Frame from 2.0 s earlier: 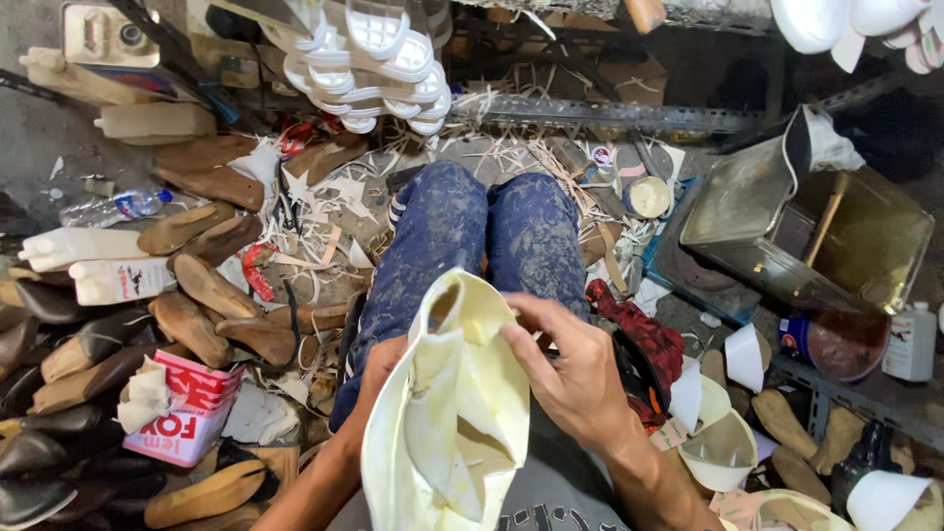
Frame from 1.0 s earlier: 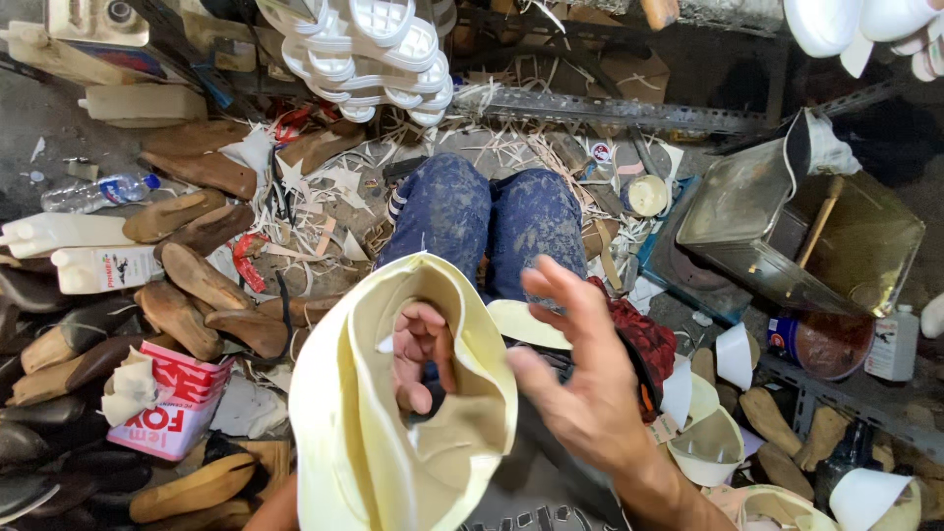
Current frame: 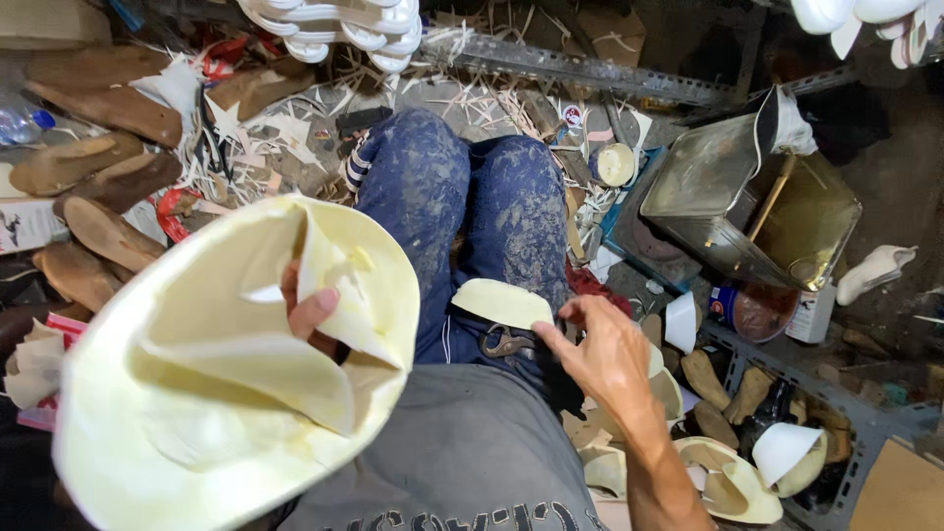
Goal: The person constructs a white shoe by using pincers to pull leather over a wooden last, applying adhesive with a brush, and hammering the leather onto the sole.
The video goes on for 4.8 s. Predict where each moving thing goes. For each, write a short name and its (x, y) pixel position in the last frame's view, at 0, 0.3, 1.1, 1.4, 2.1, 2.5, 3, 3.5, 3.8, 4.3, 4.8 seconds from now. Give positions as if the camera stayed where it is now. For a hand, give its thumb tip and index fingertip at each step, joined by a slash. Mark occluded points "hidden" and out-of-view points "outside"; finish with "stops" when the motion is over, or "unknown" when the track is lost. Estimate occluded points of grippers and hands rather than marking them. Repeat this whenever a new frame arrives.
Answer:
white leather shoe upper: (236, 369) (220, 323) (347, 353) (323, 337) (278, 310) (300, 316) (329, 337) (404, 399) (417, 397) (436, 417) (453, 414)
cream oblong heel stiffener: (501, 302) (501, 302) (513, 254) (383, 216) (379, 184) (381, 179) (411, 237) hidden hidden hidden hidden
left hand: (333, 292)/(307, 260) (339, 262)/(334, 241) (369, 266)/(361, 219) (372, 266)/(361, 226) (366, 240)/(363, 193) (360, 259)/(369, 221) (372, 271)/(376, 215) (403, 362)/(382, 298) (408, 357)/(367, 303) (402, 329)/(407, 302) (395, 335)/(411, 357)
right hand: (544, 332)/(569, 324) (550, 317)/(571, 302) (539, 262)/(545, 231) (413, 232)/(417, 215) (411, 202)/(402, 196) (412, 194)/(409, 187) (399, 232)/(428, 127) (456, 334)/(444, 224) (466, 367)/(472, 240) (491, 371)/(514, 279) (488, 362)/(502, 357)

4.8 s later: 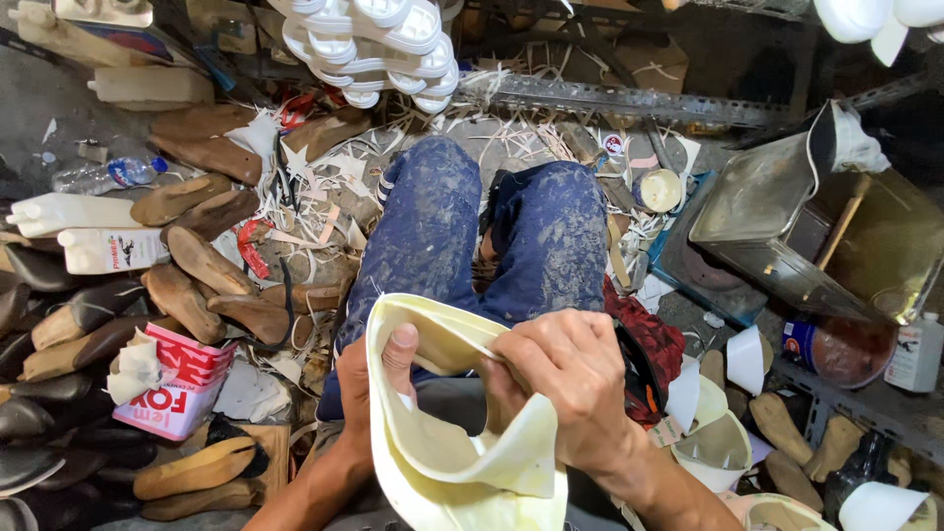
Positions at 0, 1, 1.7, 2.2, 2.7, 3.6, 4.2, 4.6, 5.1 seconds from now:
white leather shoe upper: (465, 420) (488, 442) (495, 332) (464, 309) stops
cream crescent toe stiffener: hidden hidden hidden hidden hidden hidden (542, 226) (556, 234) (562, 235)
rectangular metal tin: hidden hidden outside outside (151, 23) (483, 217) (485, 209) stops
green plastic noodle wrapper: hidden hidden outside outside outside (571, 216) (466, 163) (477, 149) (452, 148)
left hand: (408, 337)/(427, 362) (482, 372)/(477, 359) (406, 253)/(411, 207) outside (145, 189)/(80, 124) (573, 343)/(586, 215) (442, 216)/(474, 202) (481, 232)/(533, 210) (457, 227)/(511, 198)
right hand: (483, 360)/(500, 357) (478, 357)/(470, 341) (572, 324)/(568, 291) (600, 312)/(606, 288) (609, 312)/(604, 291) (636, 268)/(628, 308) (545, 282)/(572, 228) (531, 287)/(577, 232) (546, 285)/(603, 203)

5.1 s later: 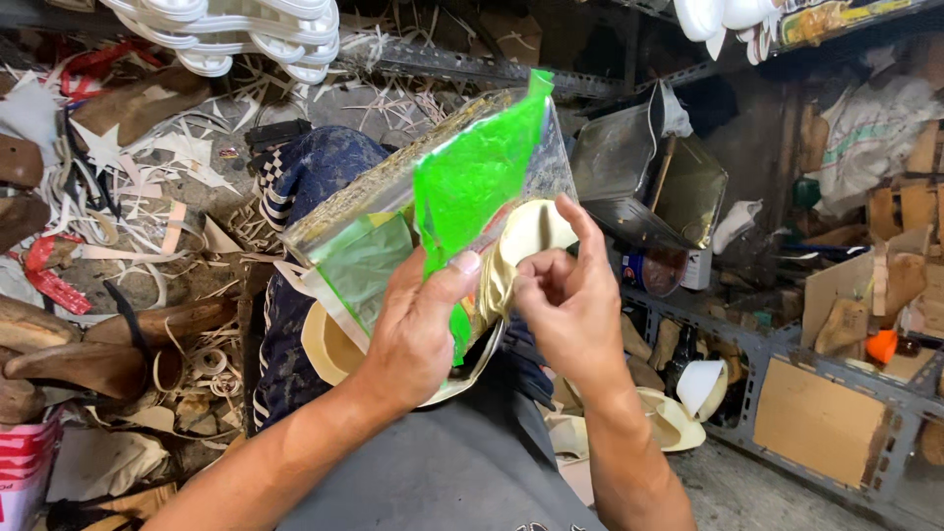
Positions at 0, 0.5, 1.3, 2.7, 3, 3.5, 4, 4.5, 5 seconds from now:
white leather shoe upper: (347, 354) (347, 354) (347, 354) (396, 341) (408, 348) (434, 312) (493, 376) (480, 353) (366, 324)
cream crescent toe stiffener: (528, 239) (515, 238) (671, 220) hidden hidden hidden hidden (593, 337) (593, 337)
rectangular metal tin: (413, 207) (413, 207) (413, 207) outside outside outside outside outside hidden
green plastic noodle wrapper: (472, 184) (486, 201) (518, 187) outside outside outside hidden hidden hidden
left hand: (476, 263)/(511, 221) (506, 284)/(511, 229) (401, 279)/(428, 230) outside outside outside (413, 268)/(443, 298) (395, 256)/(420, 277) (326, 360)/(315, 317)
right hand: (519, 288)/(563, 207) (528, 277)/(560, 207) (695, 268)/(719, 232) (452, 296)/(456, 267) (491, 301)/(476, 270) (529, 295)/(532, 267) (518, 341)/(548, 273) (487, 431)/(471, 401) (561, 316)/(556, 284)

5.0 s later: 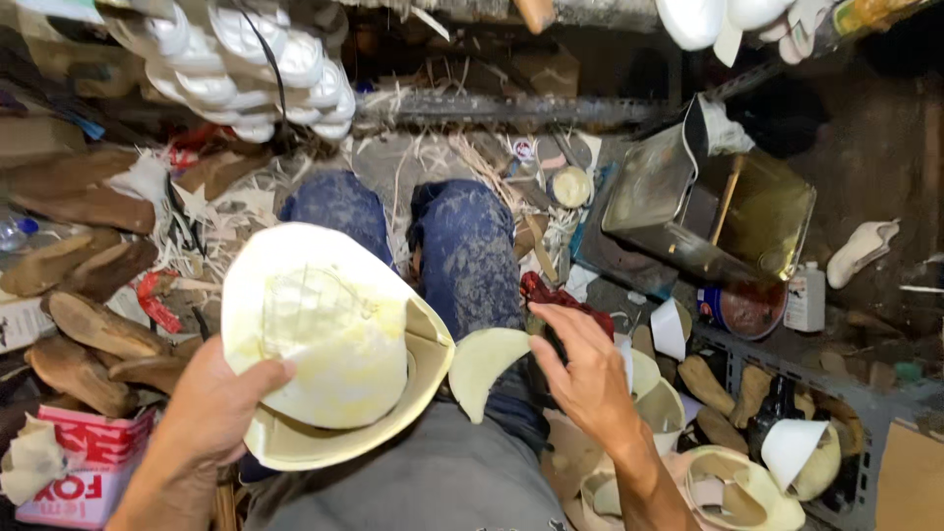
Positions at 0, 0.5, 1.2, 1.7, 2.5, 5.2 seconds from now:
white leather shoe upper: (336, 347) (427, 329) (465, 337) (463, 334) (459, 334) hidden
cream crescent toe stiffener: (484, 364) (595, 303) (465, 253) (465, 240) (469, 263) hidden
left hand: (295, 378)/(300, 339) (380, 350)/(413, 309) (433, 343)/(457, 323) (442, 306)/(447, 327) (431, 305)/(440, 330) outside
right hand: (532, 348)/(533, 314) (645, 337)/(650, 329) (516, 300)/(516, 290) (515, 301)/(517, 293) (509, 352)/(512, 348) unknown

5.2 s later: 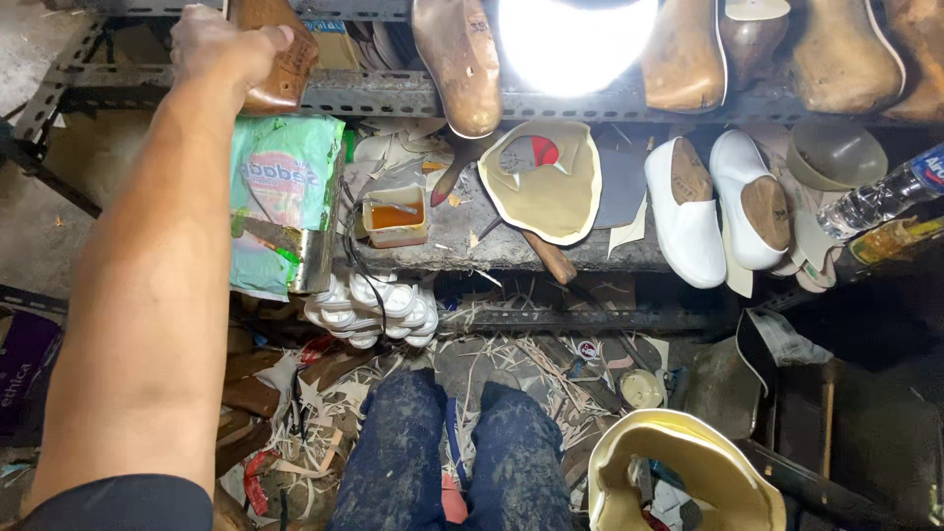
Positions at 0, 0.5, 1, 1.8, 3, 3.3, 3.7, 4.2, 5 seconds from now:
white leather shoe upper: hidden hidden (615, 446) (435, 465) (437, 460) (442, 458) (433, 469) (439, 459) (444, 456)
wooden shoe last: (276, 56) (333, 403) (451, 460) (504, 472) (509, 470) (515, 473) (498, 486) (504, 473) (513, 470)
left hand: (295, 40)/(219, 32) (345, 431)/(356, 407) (438, 528)/(472, 517) (359, 459)/(363, 459) (372, 444)/(372, 452) (369, 446)/(368, 451) (343, 456)/(344, 461) (352, 449)/(354, 457) (363, 446)/(365, 452)

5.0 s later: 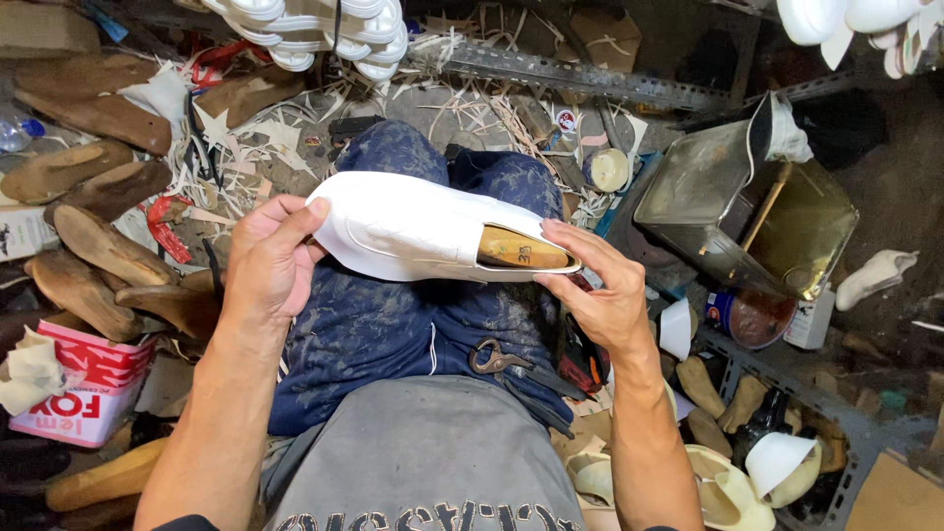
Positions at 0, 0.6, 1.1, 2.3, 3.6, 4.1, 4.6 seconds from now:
white leather shoe upper: (435, 229) (436, 233) (439, 238) (568, 358) (316, 274) (365, 240) (441, 305)
wooden shoe last: (516, 249) (523, 250) (538, 243) (560, 348) (318, 347) (370, 271) (445, 344)
metal lasting pincers: (512, 363) (512, 363) (512, 363) hidden hidden (539, 351) (551, 382)
left hand: (321, 209)/(322, 216) (341, 209)/(340, 216) (345, 220)/(345, 228) (547, 382)/(617, 351) (238, 394)/(215, 265) (387, 286)/(378, 183) (467, 358)/(490, 301)
right hand: (533, 279)/(546, 244) (543, 280)/(554, 242) (510, 289)/(548, 234) (551, 358)/(545, 315) (466, 354)/(490, 264) (559, 377)/(551, 355) (544, 437)/(517, 387)

